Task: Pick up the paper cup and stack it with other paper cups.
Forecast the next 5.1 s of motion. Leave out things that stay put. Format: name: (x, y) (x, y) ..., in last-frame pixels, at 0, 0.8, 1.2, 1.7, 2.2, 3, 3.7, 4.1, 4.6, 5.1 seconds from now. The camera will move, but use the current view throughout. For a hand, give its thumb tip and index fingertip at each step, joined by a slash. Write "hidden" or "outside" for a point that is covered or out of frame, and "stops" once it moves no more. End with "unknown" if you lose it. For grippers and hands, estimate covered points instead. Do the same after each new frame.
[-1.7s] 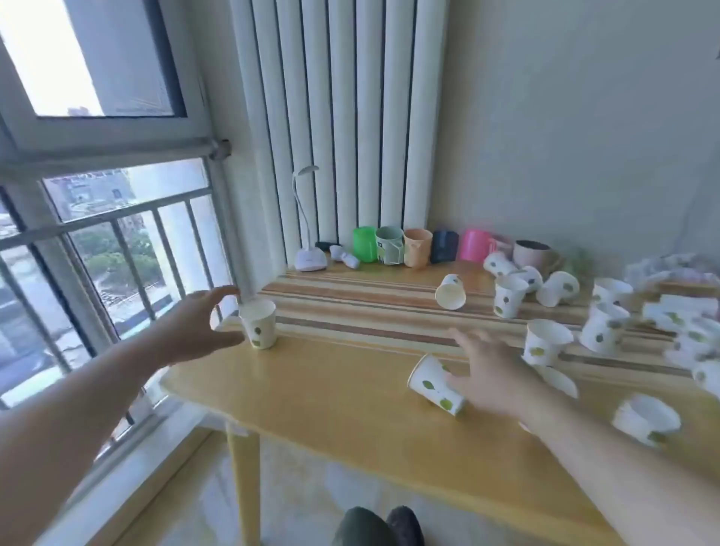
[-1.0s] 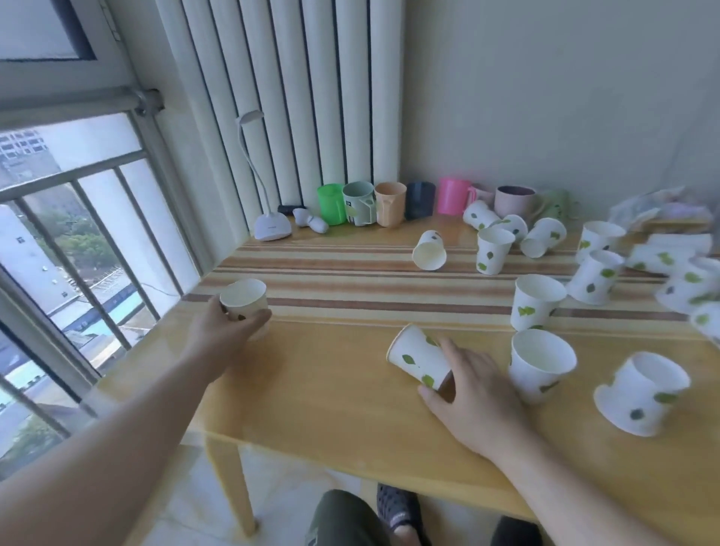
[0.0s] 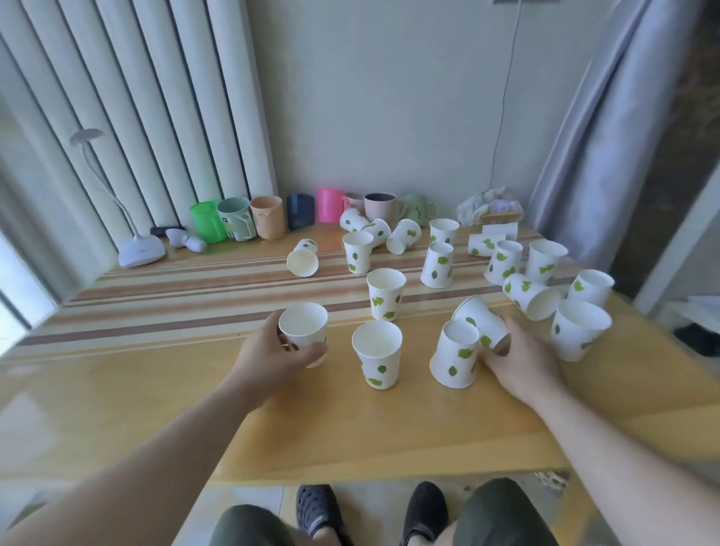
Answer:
white paper cup with green leaves: (304, 331) (309, 374) (310, 369) (311, 368) (310, 377) (340, 334) (336, 332) (333, 331) (328, 324) (329, 325)
white paper cup with green leaves: (378, 355) (378, 355) (381, 349) (330, 300) (308, 355) hidden hidden hidden hidden hidden
white paper cup with green leaves: (456, 353) (456, 353) (456, 353) (456, 353) (456, 353) (438, 323) (399, 304) (334, 278) hidden hidden
left hand: (323, 349)/(306, 318) (329, 401)/(304, 366) (331, 396)/(308, 360) (329, 393)/(310, 359) (327, 392)/(307, 374) (358, 344)/(335, 331) (354, 342)/(331, 330) (354, 342)/(335, 328) (348, 331)/(327, 316) (349, 331)/(329, 319)
right hand: (479, 347)/(491, 334) (499, 324)/(497, 278) (361, 372)/(403, 303) (311, 325)/(334, 288) (315, 381)/(333, 324) (431, 340)/(447, 311) (383, 319)/(404, 286) (323, 305)/(349, 253) (383, 305)/(416, 267) (375, 307)/(391, 294)

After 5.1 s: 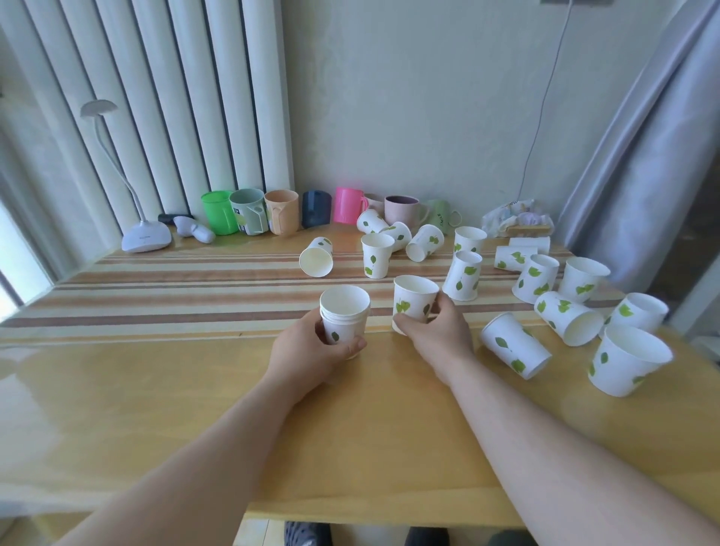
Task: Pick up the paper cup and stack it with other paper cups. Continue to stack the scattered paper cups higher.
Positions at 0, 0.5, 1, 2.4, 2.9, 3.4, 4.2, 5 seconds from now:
white paper cup with green leaves: (343, 332) (339, 331) (352, 334) (349, 333) (340, 307) (341, 307) (345, 314) (375, 315)
white paper cup with green leaves: (515, 344) (515, 344) hidden (352, 294) hidden hidden hidden hidden
white paper cup with green leaves: (413, 303) (344, 271) hidden hidden hidden hidden hidden hidden
white paper cup with green leaves: (377, 256) (377, 256) (377, 256) (377, 256) (377, 256) (370, 245) (439, 296) (413, 234)
left hand: (366, 341)/(344, 325) (364, 341)/(340, 334) (370, 345)/(346, 332) (367, 342)/(342, 343) (353, 319)/(334, 318) (354, 315)/(334, 311) (359, 323)/(344, 314) (385, 324)/(369, 310)
right hand: (396, 316)/(415, 303) (328, 294)/(349, 265) (456, 323)/(460, 284) (343, 314)/(361, 276) (386, 297)/(391, 266) (353, 262)/(371, 249) (420, 319)/(435, 300) (393, 252)/(407, 231)

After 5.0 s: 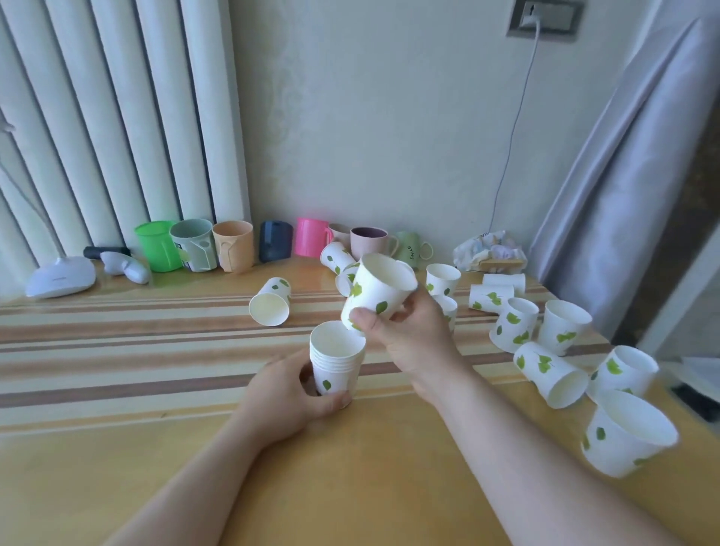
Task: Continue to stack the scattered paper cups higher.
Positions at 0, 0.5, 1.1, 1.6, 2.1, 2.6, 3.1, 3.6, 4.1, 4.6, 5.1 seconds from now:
white paper cup with green leaves: (335, 382) (334, 378) (334, 378) (334, 381) (334, 379) (317, 376) (271, 367) (275, 362) (319, 382) (321, 383) (374, 416)
white paper cup with green leaves: (377, 292) (336, 334) hidden hidden hidden hidden hidden hidden hidden hidden hidden
white paper cup with green leaves: (446, 311) (446, 311) (438, 326) (428, 340) (363, 287) (322, 319) hidden hidden hidden hidden hidden
white paper cup with green leaves: (270, 303) (270, 303) (270, 303) (270, 303) (270, 303) (270, 303) (270, 303) (300, 288) (330, 289) (324, 327) hidden
left hand: (347, 395)/(328, 373) (346, 391)/(325, 372) (348, 391)/(326, 369) (348, 390)/(326, 371) (348, 391)/(329, 366) (329, 385)/(309, 367) (281, 375)/(257, 368) (287, 367)/(264, 358) (332, 394)/(310, 375) (335, 395)/(316, 370) (386, 434)/(361, 416)
right hand: (354, 313)/(372, 282) (342, 380)/(355, 318) (426, 318)/(436, 298) (431, 368)/(435, 340) (333, 322)/(343, 296) (328, 365)/(335, 312) (298, 325)/(288, 275) (284, 310)/(299, 284) (313, 304)/(327, 265) (305, 366)/(322, 317) (455, 357)/(463, 305)

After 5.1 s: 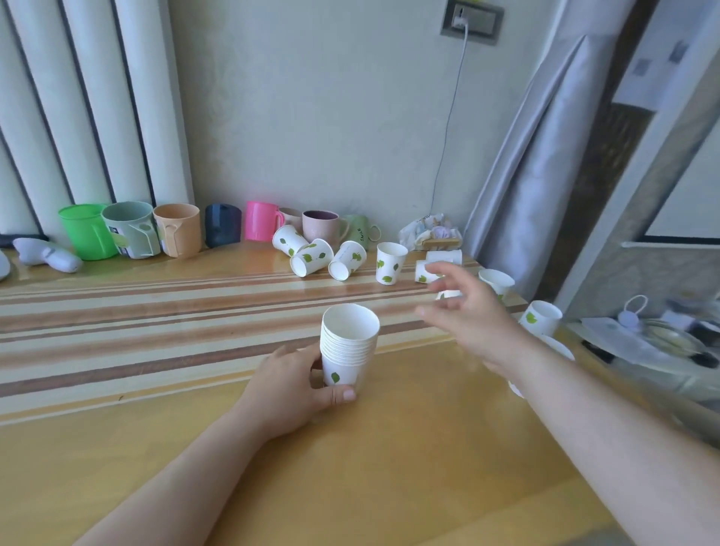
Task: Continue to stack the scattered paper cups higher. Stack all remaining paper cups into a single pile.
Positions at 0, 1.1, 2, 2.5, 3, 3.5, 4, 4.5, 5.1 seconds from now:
white paper cup with green leaves: (343, 375) (350, 375) (346, 369) (348, 369) (346, 369) (335, 361) stops
white paper cup with green leaves: (548, 358) (388, 278) hidden hidden hidden hidden hidden hidden hidden
white paper cup with green leaves: (490, 329) (490, 329) (480, 325) (473, 315) (358, 295) (338, 303) hidden hidden hidden
white paper cup with green leaves: (540, 320) (540, 320) (540, 320) (540, 320) (540, 320) (540, 320) (536, 339) (529, 328) (429, 288)
left hand: (355, 389)/(331, 376) (365, 390)/(341, 371) (360, 387)/(338, 361) (361, 387)/(339, 360) (361, 388)/(340, 359) (348, 377)/(328, 361) (349, 375)/(325, 361) (349, 374)/(327, 358) (350, 377)/(332, 360)
right hand: (413, 313)/(418, 269) (359, 293)/(386, 256) (479, 348)/(496, 305) (466, 336)/(490, 303) (369, 301)/(367, 250) (327, 324)/(346, 276) (518, 306)/(520, 278) (518, 336)/(553, 326) (404, 302)/(413, 280)

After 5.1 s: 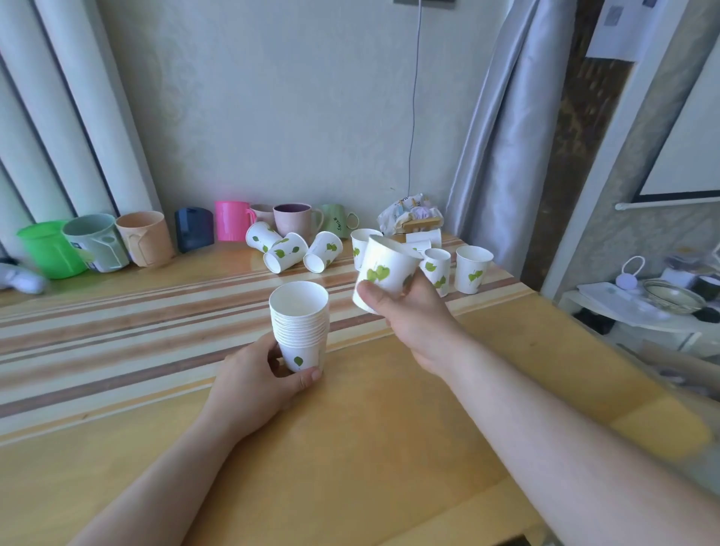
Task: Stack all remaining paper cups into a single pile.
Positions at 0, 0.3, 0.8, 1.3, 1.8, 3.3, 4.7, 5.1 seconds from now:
white paper cup with green leaves: (302, 357) (298, 358) (290, 352) (283, 343) (282, 343) stops
white paper cup with green leaves: (384, 272) (276, 268) (285, 290) hidden hidden hidden hidden hidden
white paper cup with green leaves: (435, 270) (435, 270) (435, 270) (426, 272) (442, 289) hidden hidden hidden
white paper cup with green leaves: (471, 269) (471, 269) (471, 269) (471, 269) (471, 269) (471, 269) (268, 254) hidden
left hand: (317, 372)/(297, 356) (314, 371)/(296, 353) (304, 364)/(286, 343) (296, 353)/(276, 338) (297, 354)/(276, 338) (291, 352)/(271, 338) (293, 348)/(271, 325) (292, 348)/(274, 326)
right hand: (358, 289)/(372, 266) (261, 303)/(283, 275) (311, 346)/(320, 276) (420, 282)/(421, 251) (437, 305)/(456, 283) (409, 278)/(423, 248) (260, 284)/(274, 250) (368, 289)/(376, 267)

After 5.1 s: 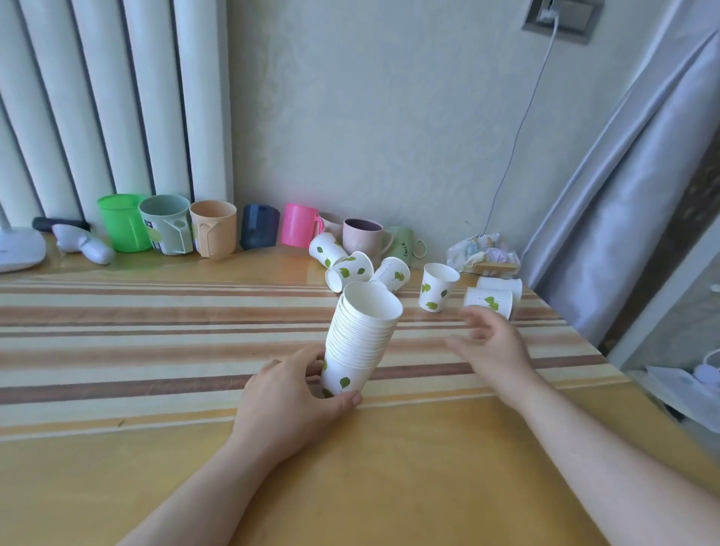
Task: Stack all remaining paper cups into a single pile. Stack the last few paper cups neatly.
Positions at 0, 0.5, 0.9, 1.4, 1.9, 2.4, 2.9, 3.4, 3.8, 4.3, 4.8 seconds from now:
white paper cup with green leaves: (487, 302) (479, 305) (450, 270) (362, 294) hidden hidden hidden hidden hidden hidden hidden
white paper cup with green leaves: (436, 287) (436, 287) (436, 287) (436, 287) (436, 287) (435, 282) (358, 273) (356, 279) (357, 273) hidden hidden
left hand: (358, 397)/(338, 362) (361, 395)/(341, 364) (360, 398)/(337, 362) (360, 394)/(332, 363) (362, 394)/(334, 365) (363, 396)/(334, 366) (359, 398)/(334, 363) (362, 397)/(334, 362) (361, 395)/(335, 360) (354, 390)/(328, 378) (360, 390)/(329, 378)
right hand: (444, 338)/(457, 314) (482, 302)/(486, 311) (455, 261)/(477, 244) (338, 322)/(375, 230) (425, 307)/(461, 278) (417, 303)/(434, 298) (363, 314)/(366, 290) (371, 275)/(368, 250) (347, 291)/(361, 241) (455, 316)/(463, 286) (488, 307)/(500, 279)

